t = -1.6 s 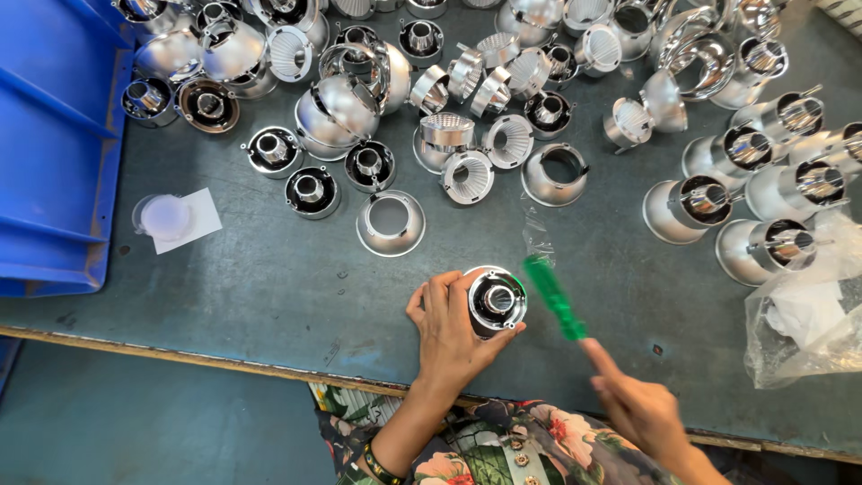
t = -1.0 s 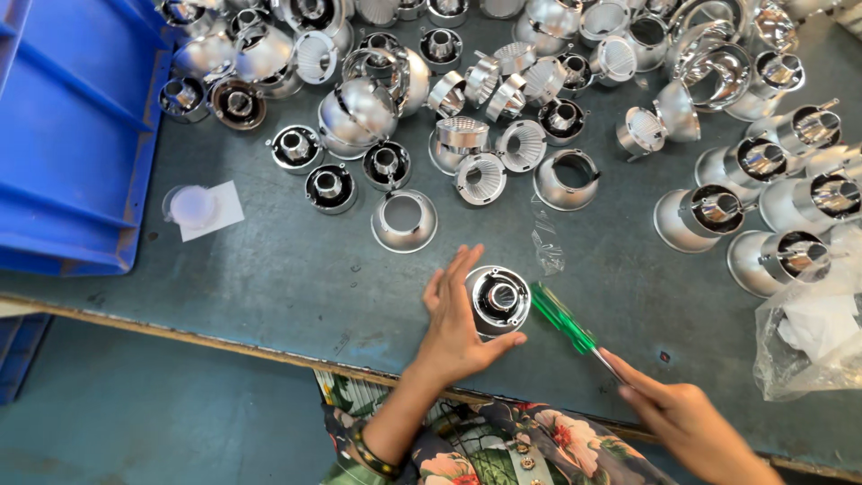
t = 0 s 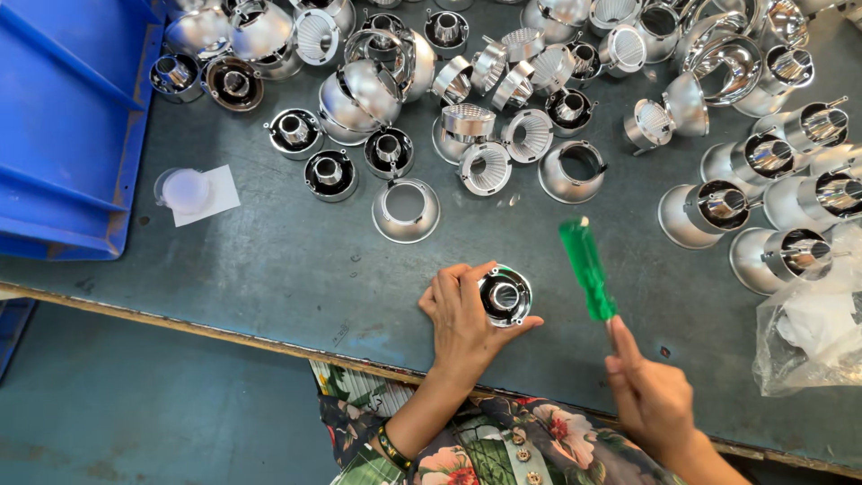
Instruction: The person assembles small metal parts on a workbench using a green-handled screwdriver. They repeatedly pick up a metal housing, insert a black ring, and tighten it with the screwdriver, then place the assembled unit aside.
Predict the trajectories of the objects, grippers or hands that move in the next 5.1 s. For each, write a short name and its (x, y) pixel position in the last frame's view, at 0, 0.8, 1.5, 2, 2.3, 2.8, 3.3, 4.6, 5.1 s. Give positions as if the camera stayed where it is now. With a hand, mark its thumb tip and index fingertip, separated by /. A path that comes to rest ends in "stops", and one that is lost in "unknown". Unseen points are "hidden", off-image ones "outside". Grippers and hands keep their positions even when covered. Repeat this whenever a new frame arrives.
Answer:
green-handled screwdriver: (599, 302) (551, 311) (559, 319) (526, 321) (465, 292) (524, 253) (769, 143) (569, 224) (564, 222)
assembled silver housing with insert: (502, 296) (501, 296) (481, 298) (484, 302) (499, 303) (555, 269) outside stops
silver dome housing: (405, 210) (405, 210) (405, 210) (405, 210) (405, 210) (405, 210) (405, 210) (407, 205) (494, 288)
left hand: (542, 323)/(485, 264) (538, 321)/(485, 264) (502, 332)/(453, 248) (488, 336)/(443, 251) (420, 322)/(389, 259) (419, 302)/(394, 260) (440, 297)/(420, 257) (423, 222)/(389, 168) (523, 302)/(484, 252)
right hand: (597, 357)/(600, 316) (583, 371)/(576, 323) (592, 368)/(586, 338) (537, 364)/(545, 330) (478, 340)/(485, 299) (556, 318)/(570, 282) (729, 207)/(804, 166) (563, 287)/(543, 277) (550, 287)/(541, 272)

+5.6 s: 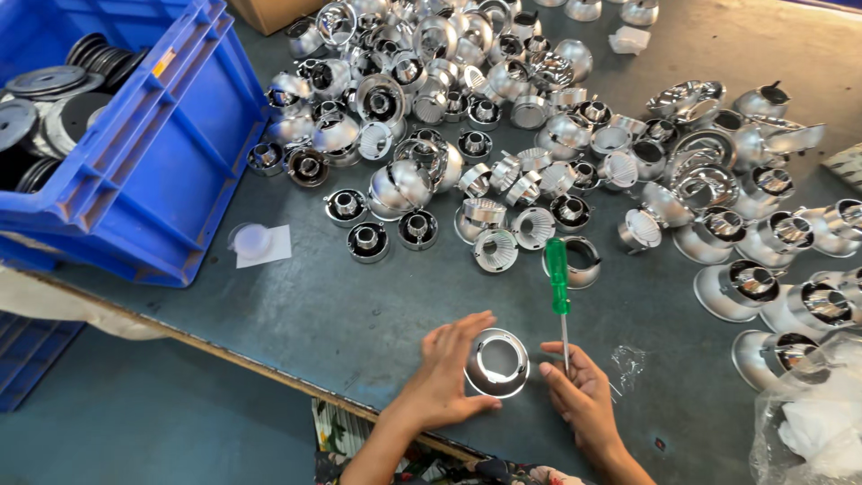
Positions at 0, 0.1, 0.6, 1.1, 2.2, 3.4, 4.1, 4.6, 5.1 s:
green-handled screwdriver: (562, 304) (569, 300) (591, 301) (579, 302) (520, 316) (517, 322) (512, 320) (516, 313) (546, 366)
silver dome housing: (496, 362) (499, 364) (492, 357) (492, 357) (490, 362) (497, 375) (499, 380) (499, 375) (485, 355)
ribbed chrome ring insert: (496, 249) (496, 249) (496, 249) (459, 252) (498, 349) (500, 366) (501, 372) (499, 366) (485, 350)
left hand: (497, 406)/(485, 320) (506, 403)/(504, 320) (485, 292)/(460, 253) (464, 278)/(450, 262) (496, 382)/(496, 314) (504, 411)/(515, 344) (505, 414)/(517, 350) (503, 408)/(512, 341) (509, 390)/(473, 314)
right hand: (546, 368)/(542, 349) (554, 365)/(548, 347) (567, 360)/(560, 347) (561, 359)/(553, 350) (515, 393)/(518, 355) (518, 399)/(517, 359) (524, 374)/(512, 352) (522, 370)/(515, 345) (578, 437)/(574, 380)

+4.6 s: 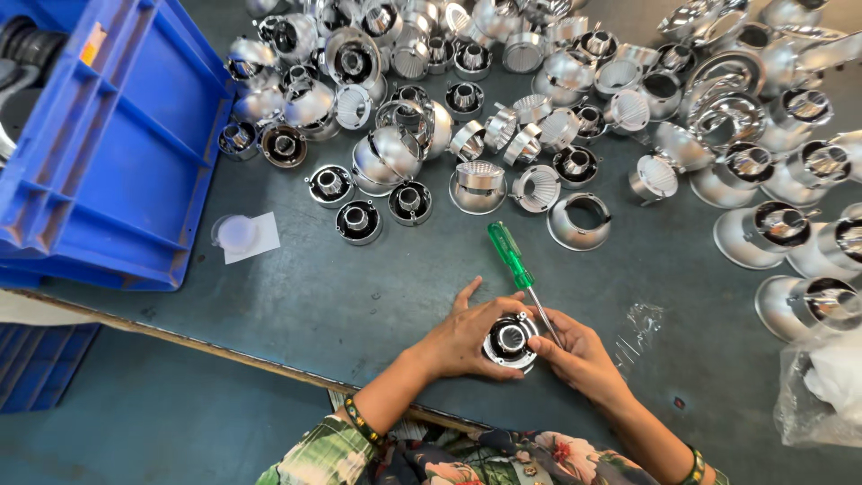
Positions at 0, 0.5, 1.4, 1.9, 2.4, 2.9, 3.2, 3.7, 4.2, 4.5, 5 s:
green-handled screwdriver: (523, 279) (557, 332) (557, 352) (581, 333) (581, 361) (507, 289) (527, 256) (489, 250) (558, 340) (564, 359) (583, 345)
silver dome housing: (509, 344) (494, 328) (500, 334) (503, 330) (489, 333) (531, 341) (526, 340) (508, 357) (498, 339) stops
ribbed chrome ring insert: (509, 337) (493, 324) (498, 330) (501, 325) (496, 321) (534, 333) (530, 333) (509, 349) (496, 333) stops
left hand: (516, 378)/(521, 311) (520, 362)/(477, 287) (526, 358)/(491, 298) (527, 355)/(490, 294) (478, 355)/(494, 288) (551, 373)/(506, 309) (538, 370)/(508, 299) (521, 382)/(496, 317) (524, 365)/(485, 301) stops
right hand: (533, 338)/(524, 311) (593, 401)/(587, 344) (590, 413)/(581, 367) (605, 403)/(605, 360) (615, 353)/(602, 314) (547, 339)/(537, 299) (550, 315)/(542, 280) (517, 303)/(507, 267) (599, 397)/(592, 352) (596, 420)/(594, 383) (599, 412)/(602, 376)

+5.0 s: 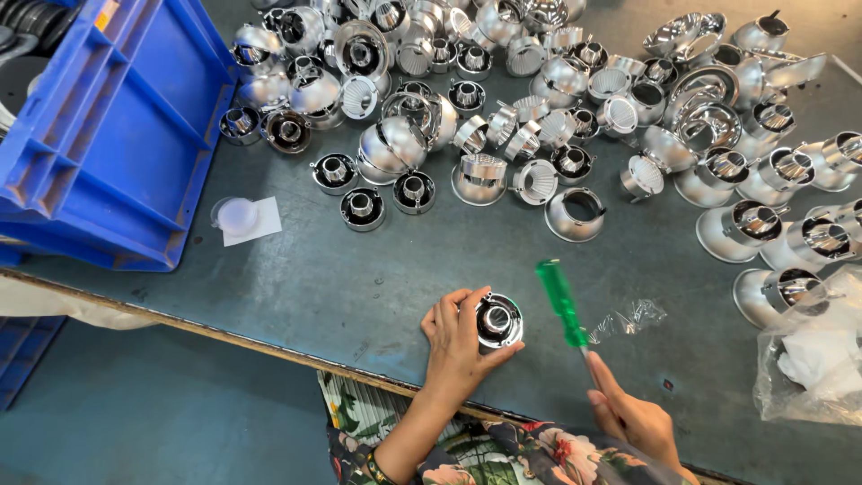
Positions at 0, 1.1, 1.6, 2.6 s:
green-handled screwdriver: (576, 335) (593, 264) (564, 314) (710, 264)
silver dome housing: (496, 323) (490, 317) (476, 313) (470, 312)
ribbed chrome ring insert: (496, 318) (492, 309) (480, 307) (469, 298)
left hand: (520, 350)/(484, 290) (439, 313)/(417, 260) (486, 342)/(454, 273) (464, 332)/(448, 267)
right hand: (591, 400)/(595, 364) (600, 338)/(605, 292) (595, 377)/(591, 333) (685, 329)/(720, 292)

